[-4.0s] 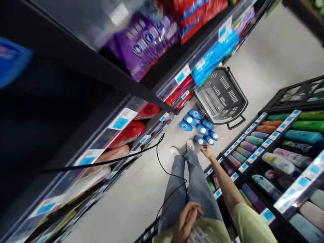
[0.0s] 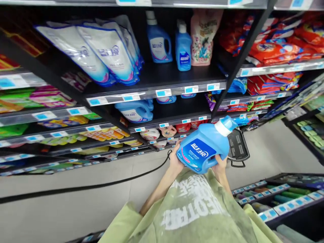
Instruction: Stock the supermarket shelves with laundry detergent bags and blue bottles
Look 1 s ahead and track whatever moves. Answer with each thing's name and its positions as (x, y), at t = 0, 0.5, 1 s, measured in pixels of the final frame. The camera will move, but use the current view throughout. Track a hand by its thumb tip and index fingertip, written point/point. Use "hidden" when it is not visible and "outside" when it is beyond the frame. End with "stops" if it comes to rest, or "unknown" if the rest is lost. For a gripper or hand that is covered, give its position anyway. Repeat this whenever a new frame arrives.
left hand: (179, 143)/(181, 141) (194, 151)/(194, 139) (193, 146)/(191, 139)
right hand: (214, 153)/(217, 151) (224, 149)/(222, 149) (216, 145)/(215, 149)

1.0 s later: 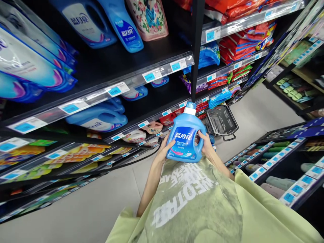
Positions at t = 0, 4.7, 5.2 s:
large blue detergent jug: (186, 136) (199, 134) (199, 134)
left hand: (175, 139)/(173, 131) (197, 140)/(194, 139) (195, 139)/(195, 138)
right hand: (198, 131)/(199, 135) (208, 132)/(208, 129) (208, 131)/(209, 129)

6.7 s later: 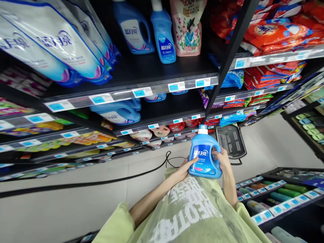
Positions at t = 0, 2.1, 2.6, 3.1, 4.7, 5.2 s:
large blue detergent jug: (205, 155) (185, 170) (191, 153) (198, 137) (184, 102) (184, 97)
right hand: (212, 152)/(215, 151) (196, 173)/(194, 169) unknown

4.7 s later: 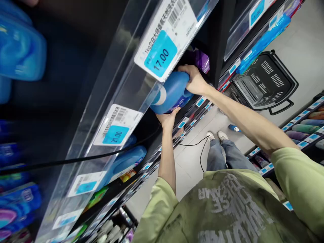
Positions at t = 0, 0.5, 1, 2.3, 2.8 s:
large blue detergent jug: (171, 92) (166, 86) (159, 89) (166, 85) (157, 86)
right hand: (177, 82)/(179, 80) (178, 79)/(181, 77) (176, 77)/(173, 74) (177, 76)/(182, 79) (174, 76)/(175, 75)

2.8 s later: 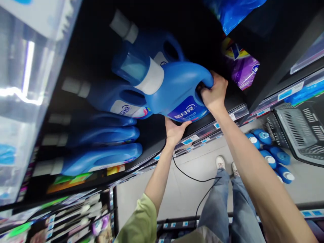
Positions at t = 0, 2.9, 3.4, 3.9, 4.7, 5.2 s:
large blue detergent jug: (172, 90) (160, 74) (170, 85) stops
left hand: (191, 120)/(173, 108) (181, 94)/(156, 90) (192, 126)/(175, 115) outside (256, 203)/(259, 197) (264, 202)/(268, 200)

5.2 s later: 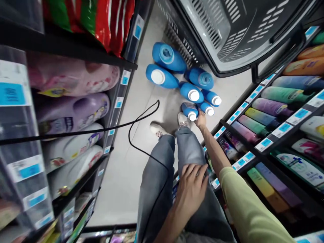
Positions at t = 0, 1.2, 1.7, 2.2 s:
small blue bottle with white cap: (190, 111) (232, 199) hidden hidden
left hand: (206, 177)/(210, 167) (190, 228)/(195, 208) unknown
right hand: (195, 120)/(198, 111) (226, 193)/(234, 177) unknown

